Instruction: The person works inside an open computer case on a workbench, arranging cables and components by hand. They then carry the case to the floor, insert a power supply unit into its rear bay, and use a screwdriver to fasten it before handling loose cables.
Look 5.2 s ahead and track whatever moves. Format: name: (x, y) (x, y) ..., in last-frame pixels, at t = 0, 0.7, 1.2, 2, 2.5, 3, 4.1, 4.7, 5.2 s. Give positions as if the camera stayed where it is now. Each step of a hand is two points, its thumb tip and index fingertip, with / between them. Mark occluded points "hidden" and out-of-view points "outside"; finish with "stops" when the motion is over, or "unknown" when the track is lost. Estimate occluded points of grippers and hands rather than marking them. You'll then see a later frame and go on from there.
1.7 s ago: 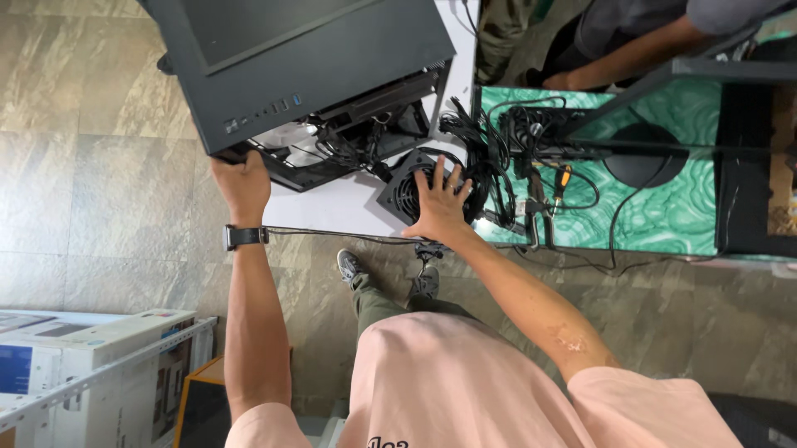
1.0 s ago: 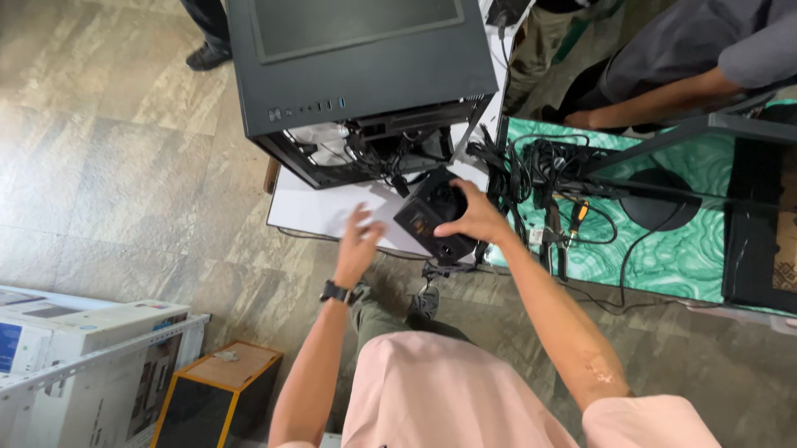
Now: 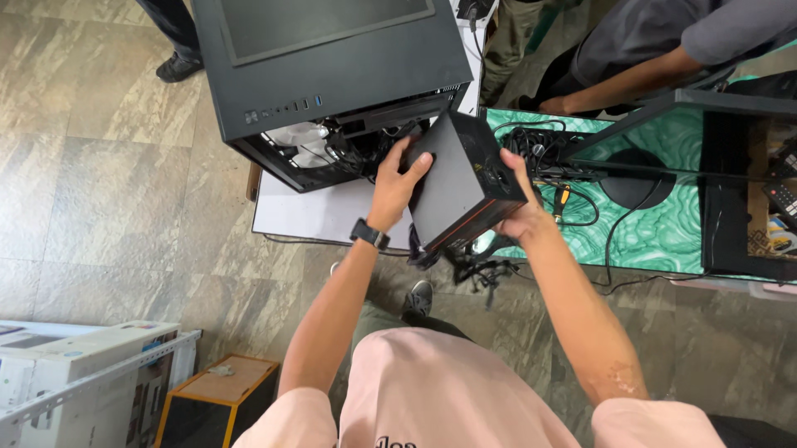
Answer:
black power supply unit with orange label: (463, 182) (449, 184) (438, 184) (422, 193) (441, 208) (441, 206) (424, 203) (396, 191) (395, 195)
bundle of black cables: (471, 265) (422, 247) (399, 249) (388, 245) (400, 260) (394, 253) (372, 237) (362, 235) (363, 238)
left hand: (429, 160)/(420, 137) (419, 200)/(411, 215) (414, 193)/(406, 212) (383, 220)/(381, 204) (384, 226)/(398, 222) (385, 179)/(389, 173) (400, 143)/(393, 156) (390, 123)/(386, 135) (383, 128)/(387, 138)
right hand: (509, 149)/(468, 169) (489, 172)/(431, 186) (474, 175)/(417, 190) (463, 184)/(404, 191) (465, 202)/(432, 205) (480, 197)/(435, 204) (472, 197)/(422, 193) (437, 179)/(395, 192) (435, 176)/(391, 190)

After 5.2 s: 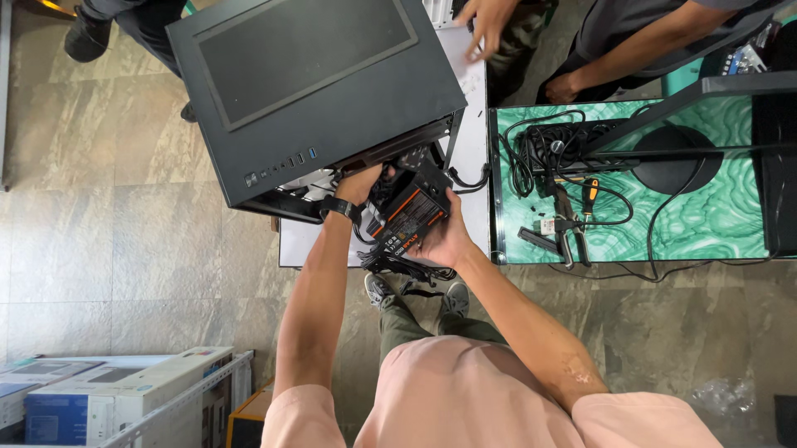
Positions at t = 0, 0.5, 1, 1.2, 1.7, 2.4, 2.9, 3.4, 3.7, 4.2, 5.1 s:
black power supply unit with orange label: (412, 209) (414, 193) (412, 184) (415, 183) (418, 182) (417, 175) (423, 171) (426, 168) (429, 171) (434, 177) (438, 188)
bundle of black cables: (386, 255) (381, 246) (375, 240) (379, 243) (386, 247) (372, 228) (378, 229) (378, 226) (376, 227) (376, 224) (387, 249)
left hand: (390, 145)/(396, 154) (398, 170)/(406, 167) (393, 183)/(383, 157) (394, 179)/(380, 160) (375, 174)/(371, 173) (349, 209)/(344, 190) (349, 220)/(363, 213) (363, 192)/(368, 190) (353, 194)/(345, 180) (354, 197)/(354, 184) (387, 189)/(384, 168)
right hand: (450, 185)/(408, 205) (453, 175)/(402, 202) (450, 159)/(398, 180) (449, 157)/(398, 178) (450, 159)/(392, 177) (442, 150)/(389, 169) (452, 149)/(396, 174) (455, 147)/(399, 173) (463, 148)/(404, 179) (463, 155)/(411, 177) (456, 162)/(414, 184)

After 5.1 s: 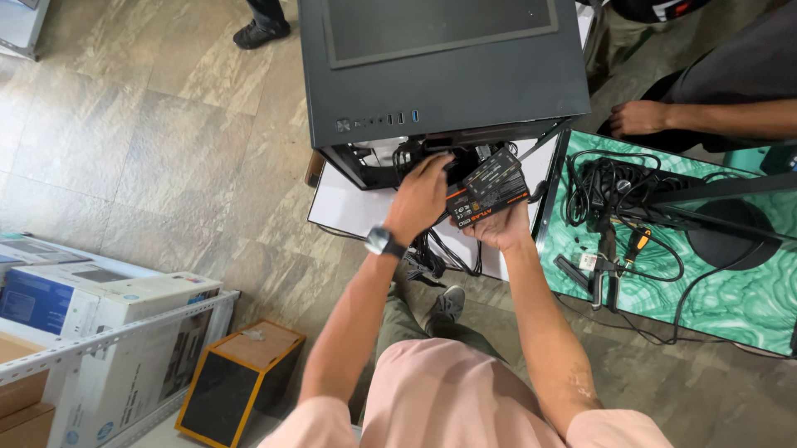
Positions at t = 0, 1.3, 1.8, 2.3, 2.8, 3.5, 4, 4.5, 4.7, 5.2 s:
black power supply unit with orange label: (486, 192) (481, 178) (480, 167) (482, 165) (479, 161) (467, 158) (465, 154) (451, 170) (452, 175) (459, 173)
bundle of black cables: (421, 236) (418, 209) (416, 203) (419, 201) (419, 196) (425, 219) (421, 221) (412, 225) (410, 229) (394, 190)
left hand: (440, 177)/(443, 156) (417, 158)/(422, 159) (423, 160)/(420, 165) (434, 166)/(439, 156) (418, 168)/(409, 147) (450, 175)/(418, 140) (444, 169)/(415, 138) (428, 178)/(408, 145) (420, 183)/(392, 146) (425, 176)/(421, 183)
right hand: (511, 171)/(463, 180) (517, 168)/(461, 167) (515, 162)/(454, 164) (514, 156)/(457, 154) (517, 156)/(450, 154) (517, 152)/(454, 147) (490, 173)/(519, 143) (477, 174)/(492, 160) (474, 188)/(491, 160) (486, 181)/(488, 153)

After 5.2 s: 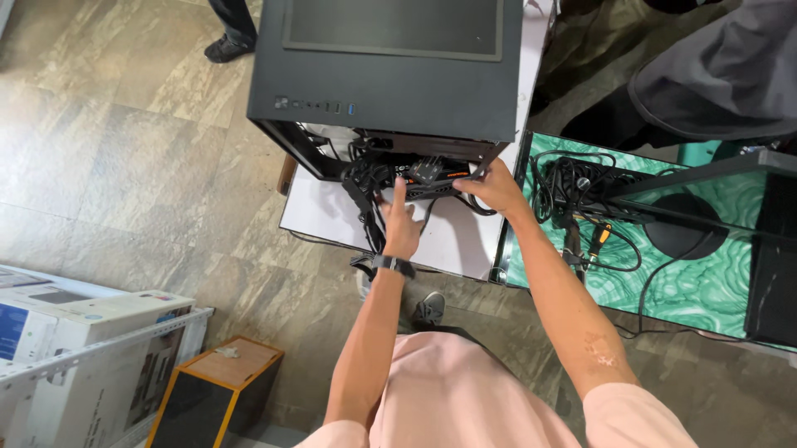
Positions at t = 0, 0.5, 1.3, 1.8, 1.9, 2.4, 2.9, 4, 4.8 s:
left hand: (397, 181)/(394, 188) (404, 180)/(398, 178) (399, 170)/(382, 161) (393, 169)/(383, 163) (390, 170)/(381, 165) (388, 172)/(373, 169) (393, 177)/(383, 173) (403, 164)/(392, 166) (403, 168)/(405, 170)
right hand: (456, 184)/(457, 156) (466, 205)/(470, 172) (473, 186)/(463, 161) (463, 194)/(455, 172) (462, 196)/(455, 173) (446, 187)/(455, 180) (448, 189)/(460, 170) (489, 109)/(466, 105) (456, 157)/(457, 148)

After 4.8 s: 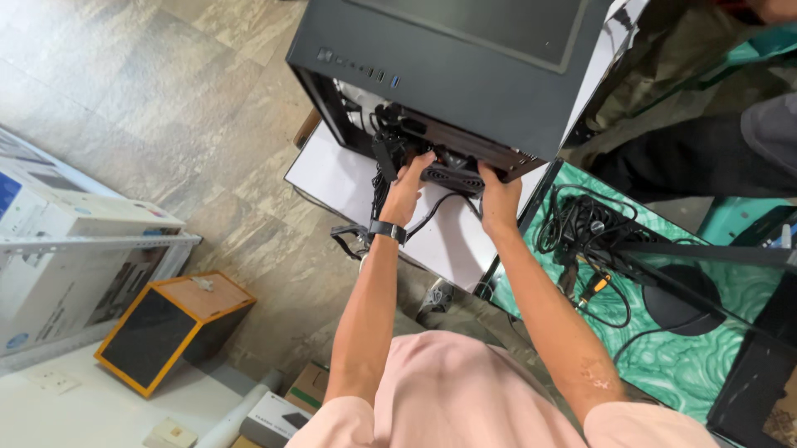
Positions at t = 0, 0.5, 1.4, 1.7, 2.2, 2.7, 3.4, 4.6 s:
black power supply unit with orange label: (453, 171) (453, 168) (459, 178) (460, 180) (457, 184) (458, 184) (461, 185) (450, 188)
bundle of black cables: (386, 162) (383, 163) (383, 189) (378, 194) (389, 186) (385, 179) (388, 169) (386, 173)
left hand: (425, 158)/(427, 161) (409, 182)/(412, 192) (406, 151)/(388, 144) (421, 141)/(411, 128) (416, 152)/(405, 116) (410, 156)/(411, 137) (399, 166)/(399, 159) (403, 164)/(413, 152)
right hand: (481, 163)/(485, 155) (480, 164)/(493, 146) (484, 171)/(517, 152) (491, 170)/(498, 179) (492, 176)/(496, 179) (495, 172)/(500, 179) (503, 180)/(500, 182) (498, 190)/(475, 168)

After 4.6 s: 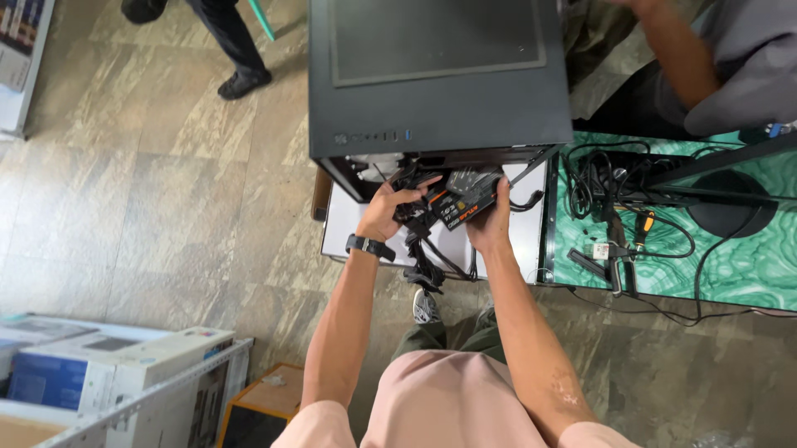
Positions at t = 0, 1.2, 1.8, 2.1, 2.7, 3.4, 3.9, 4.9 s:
black power supply unit with orange label: (464, 197) (461, 201) (457, 210) (468, 198) (466, 195) (466, 190) (465, 183) (467, 169)
bundle of black cables: (415, 209) (413, 208) (412, 206) (416, 202) (413, 199) (415, 200) (418, 199) (411, 192)
left hand: (416, 194)/(419, 180) (421, 192)/(422, 175) (416, 184)/(419, 166) (411, 179)/(406, 159) (402, 170)/(429, 169) (410, 184)/(409, 170) (410, 196)/(408, 169) (454, 190)/(432, 194)
right hand: (509, 180)/(478, 169) (472, 199)/(493, 174) (456, 242)/(461, 183) (476, 219)/(473, 182) (477, 212)/(448, 182) (469, 207)/(462, 184) (476, 196)/(469, 172) (482, 183)/(464, 168)

